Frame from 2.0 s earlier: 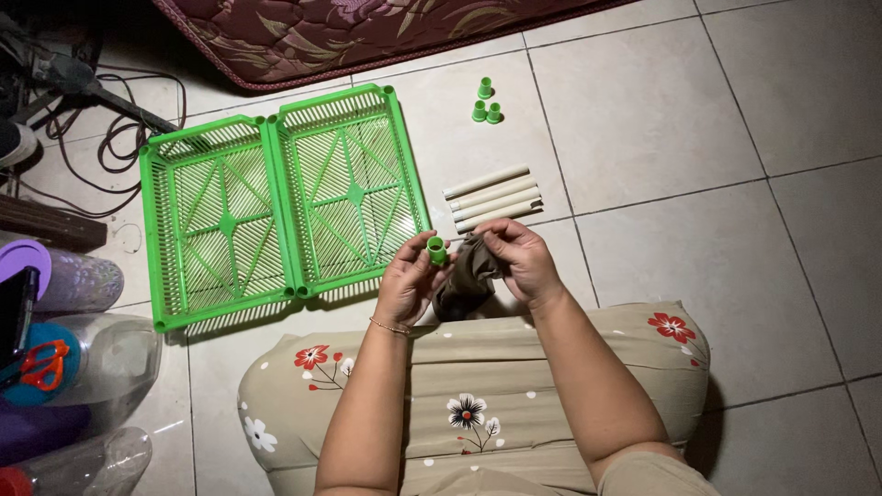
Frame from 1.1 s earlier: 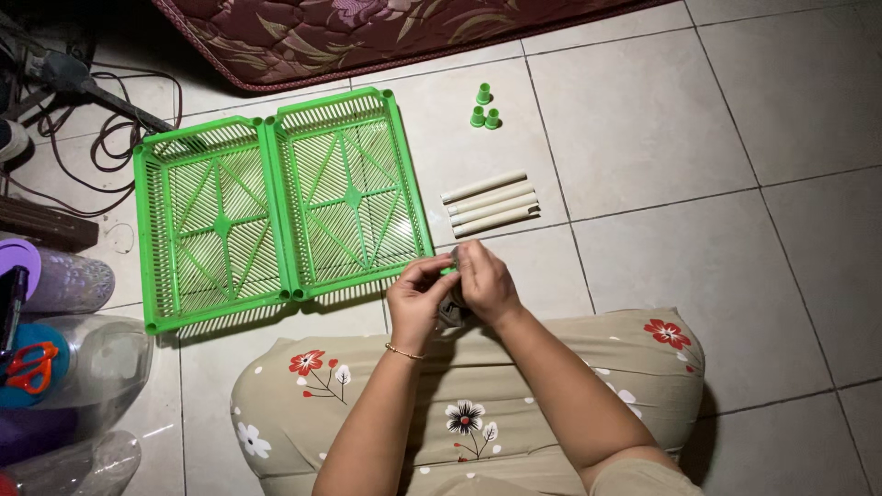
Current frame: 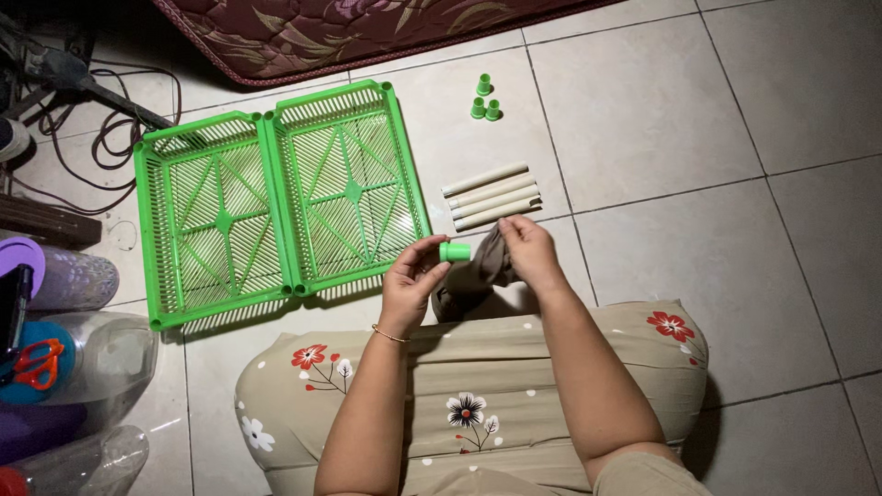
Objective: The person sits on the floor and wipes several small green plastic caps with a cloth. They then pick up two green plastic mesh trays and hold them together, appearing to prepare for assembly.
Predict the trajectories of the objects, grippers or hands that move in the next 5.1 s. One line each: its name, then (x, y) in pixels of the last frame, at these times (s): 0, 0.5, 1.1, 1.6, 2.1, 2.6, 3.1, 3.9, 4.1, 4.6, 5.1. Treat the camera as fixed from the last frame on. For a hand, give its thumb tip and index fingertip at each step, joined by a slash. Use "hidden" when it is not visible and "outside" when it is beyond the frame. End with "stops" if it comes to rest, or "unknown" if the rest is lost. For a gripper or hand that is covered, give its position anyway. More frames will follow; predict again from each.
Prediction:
small green plastic cap: (455, 252) (449, 251) (447, 245) (446, 248) (449, 246) (436, 246) (441, 250) (445, 256) (442, 255) (448, 247) (444, 247)
dark brown cloth: (475, 276) (473, 272) (466, 278) (463, 285) (473, 276) (465, 283) (463, 291) (463, 292) (465, 294) (469, 281) (465, 288)
right hand: (499, 222)/(497, 226) (486, 233)/(481, 223) (463, 246)/(470, 231) (461, 245)/(467, 238) (485, 224)/(484, 222) (464, 245)/(459, 237) (456, 259)/(458, 251) (461, 249)/(470, 246) (458, 259)/(466, 254) (470, 243)/(472, 232) (463, 255)/(462, 248)

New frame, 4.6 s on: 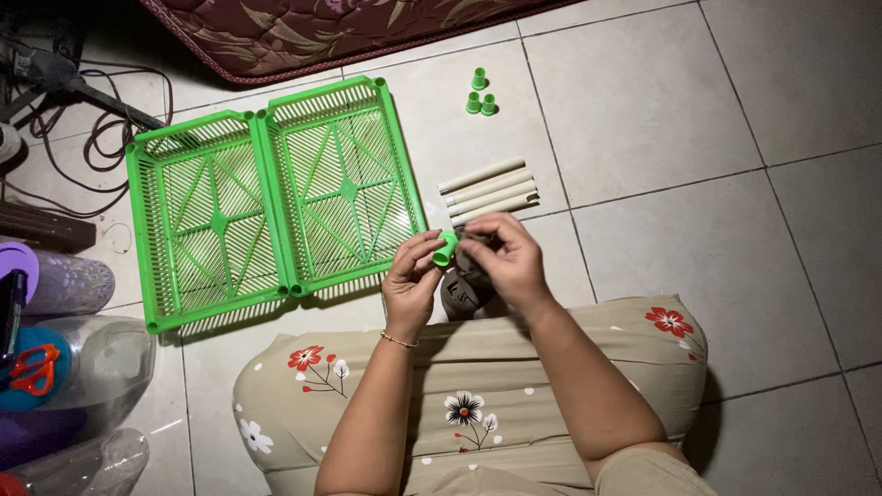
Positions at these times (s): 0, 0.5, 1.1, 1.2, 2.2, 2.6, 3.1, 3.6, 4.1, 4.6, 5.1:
small green plastic cap: (445, 248) (441, 248) (444, 257) (444, 258) (447, 267) (441, 258) (437, 258) (441, 246) (437, 254) (446, 256) (445, 259)
left hand: (445, 262)/(441, 243) (442, 265)/(429, 231) (449, 275)/(443, 238) (448, 278)/(444, 240) (456, 286)/(412, 221) (442, 276)/(425, 229) (446, 269)/(426, 234) (438, 260)/(427, 229) (435, 263)/(419, 229) (442, 267)/(423, 227) (440, 263)/(416, 226)
right hand: (467, 244)/(470, 233) (461, 256)/(459, 249) (460, 257)/(457, 247) (461, 257)/(459, 251) (459, 261)/(454, 254) (472, 246)/(474, 237) (482, 240)/(484, 236) (459, 251)/(460, 239) (449, 264)/(442, 240) (453, 261)/(452, 243) (453, 269)/(450, 246)

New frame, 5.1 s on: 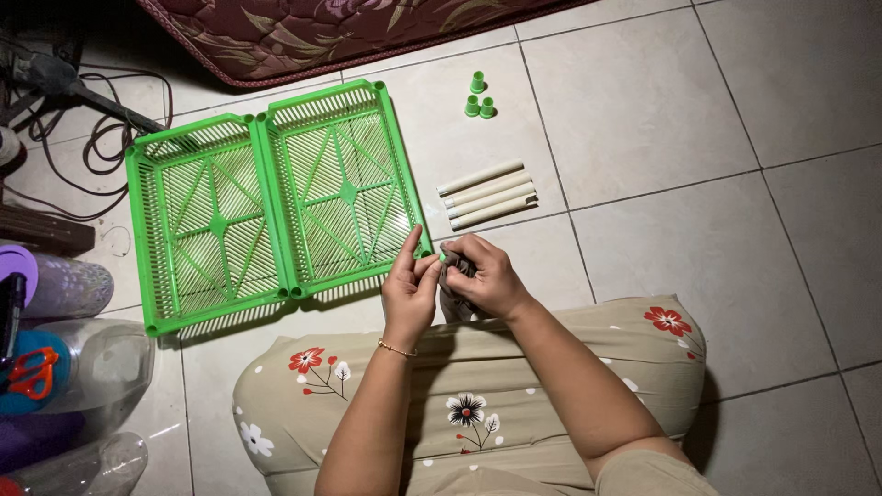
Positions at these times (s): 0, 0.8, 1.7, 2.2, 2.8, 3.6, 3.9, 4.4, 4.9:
small green plastic cap: (444, 260) (462, 251) (437, 256) (453, 267) (456, 277) (443, 248) (457, 258) (449, 251) (448, 256)
dark brown cloth: (459, 292) (487, 267) (473, 282) (466, 289) (459, 293) (459, 282) (460, 296) (475, 278) (467, 292)
left hand: (439, 265)/(415, 227) (444, 261)/(425, 226) (426, 255)/(437, 233) (443, 263)/(444, 232) (445, 270)/(445, 233) (442, 261)/(428, 231) (455, 273)/(446, 249) (435, 253)/(441, 238) (437, 261)/(434, 241)
right hand: (452, 270)/(449, 248) (527, 222)/(509, 229) (479, 256)/(473, 245) (471, 261)/(469, 254) (463, 269)/(460, 264) (459, 257)/(457, 229) (471, 243)/(468, 240) (494, 233)/(479, 234) (463, 259)/(462, 252)

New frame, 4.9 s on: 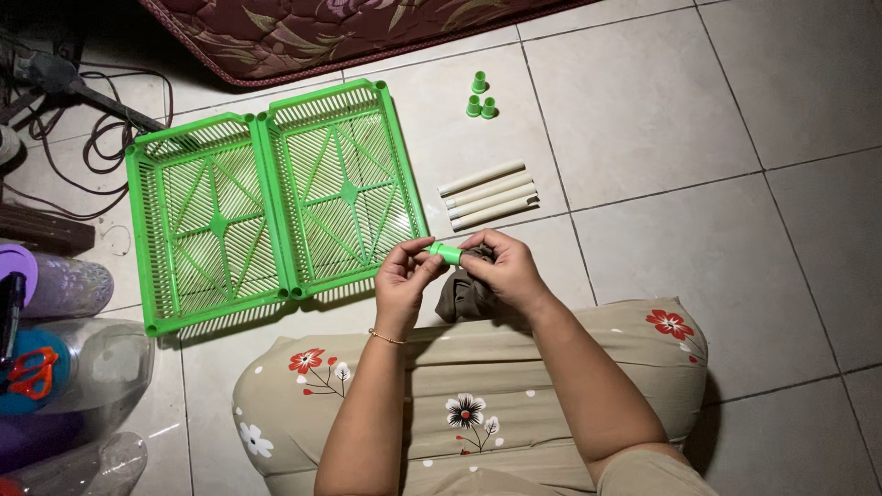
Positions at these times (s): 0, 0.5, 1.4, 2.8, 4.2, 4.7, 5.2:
small green plastic cap: (446, 254) (434, 253) (432, 231) (487, 102) (490, 86) stops
small green plastic cap: (480, 83) (480, 83) (480, 83) hidden (478, 174) (447, 243) (446, 250)
dark brown cloth: (467, 289) (468, 287) (474, 302) (474, 302) (476, 289) (484, 254) (466, 287)
left hand: (436, 259)/(432, 239) (442, 261)/(431, 235) (443, 238)/(429, 216) (494, 109)/(483, 99) (459, 197)/(457, 174) (439, 257)/(440, 235) (449, 258)/(446, 242)
right hand: (462, 256)/(461, 249) (483, 239)/(484, 233) (460, 247)/(471, 244) (435, 319)/(434, 320) (472, 241)/(469, 233) (498, 222)/(496, 204) (463, 249)/(462, 242)

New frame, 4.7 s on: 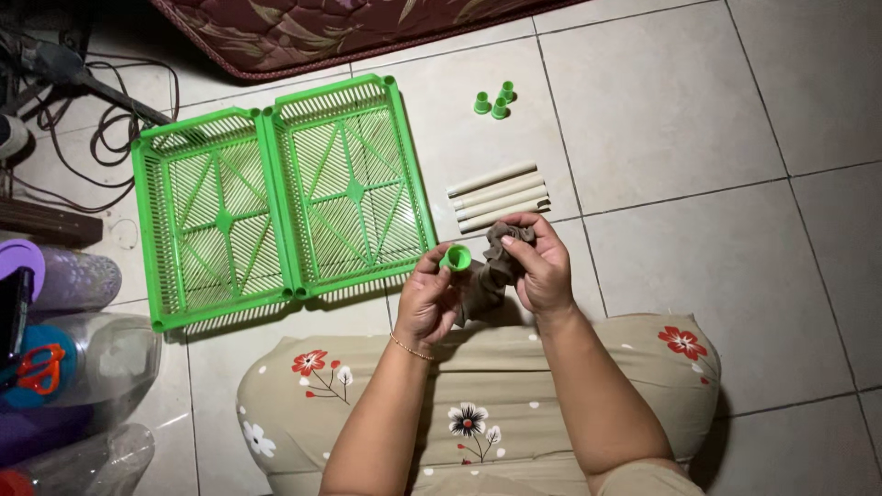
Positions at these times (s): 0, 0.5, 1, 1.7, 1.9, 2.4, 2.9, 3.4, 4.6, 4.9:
small green plastic cap: (456, 259) (456, 264) (457, 276) (455, 274) (457, 279) (433, 258) (444, 259) (446, 270) (441, 250) (445, 250)
dark brown cloth: (493, 269) (475, 299) (469, 296) (469, 300) (467, 305) (469, 289) (462, 284) (471, 284) stops
left hand: (448, 270)/(450, 248) (458, 272)/(455, 256) (455, 263)/(449, 273) (443, 256)/(444, 267) (450, 258)/(449, 280) (417, 250)/(433, 251) (434, 255)/(437, 261) (452, 265)/(447, 264) (445, 259)/(429, 242) (451, 263)/(439, 240)
right hand: (508, 239)/(506, 220) (472, 261)/(471, 255) (476, 271)/(467, 264) (462, 272)/(466, 267) (467, 277)/(465, 274) (476, 249)/(468, 238) (449, 273)/(454, 268) (460, 264)/(464, 263) (483, 255)/(488, 240) (474, 256)/(471, 244)

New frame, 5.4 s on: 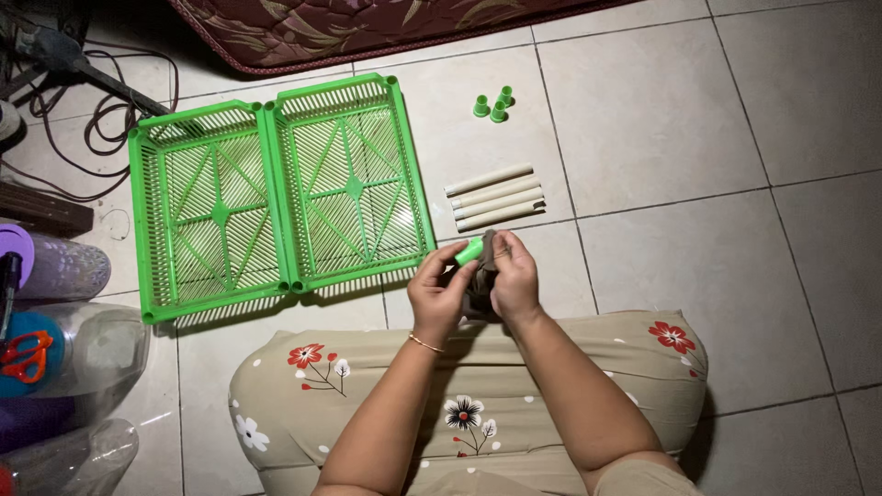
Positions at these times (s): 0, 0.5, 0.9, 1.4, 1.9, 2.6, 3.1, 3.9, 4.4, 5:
small green plastic cap: (470, 251) (451, 245) (458, 252) (458, 264) (448, 269) (444, 272) (449, 277) (451, 281) (442, 275) (446, 275)
dark brown cloth: (481, 280) (486, 273) (482, 282) (475, 294) (468, 300) (466, 295) (465, 298) (473, 300) (483, 285) (474, 295)
left hand: (472, 264)/(463, 243) (438, 256)/(444, 235) (450, 261)/(453, 242) (457, 263)/(461, 257) (434, 246)/(450, 266) (428, 249)/(450, 267) (438, 253)/(439, 270) (442, 257)/(446, 291) (443, 253)/(435, 286) (444, 250)/(448, 281)
right hand: (502, 234)/(488, 239) (497, 235)/(497, 225) (482, 250)/(479, 238) (474, 258)/(476, 252) (463, 265)/(466, 255) (460, 271)/(462, 260) (455, 276)/(453, 268) (457, 281)/(455, 269) (477, 244)/(479, 236) (459, 278)/(463, 268)

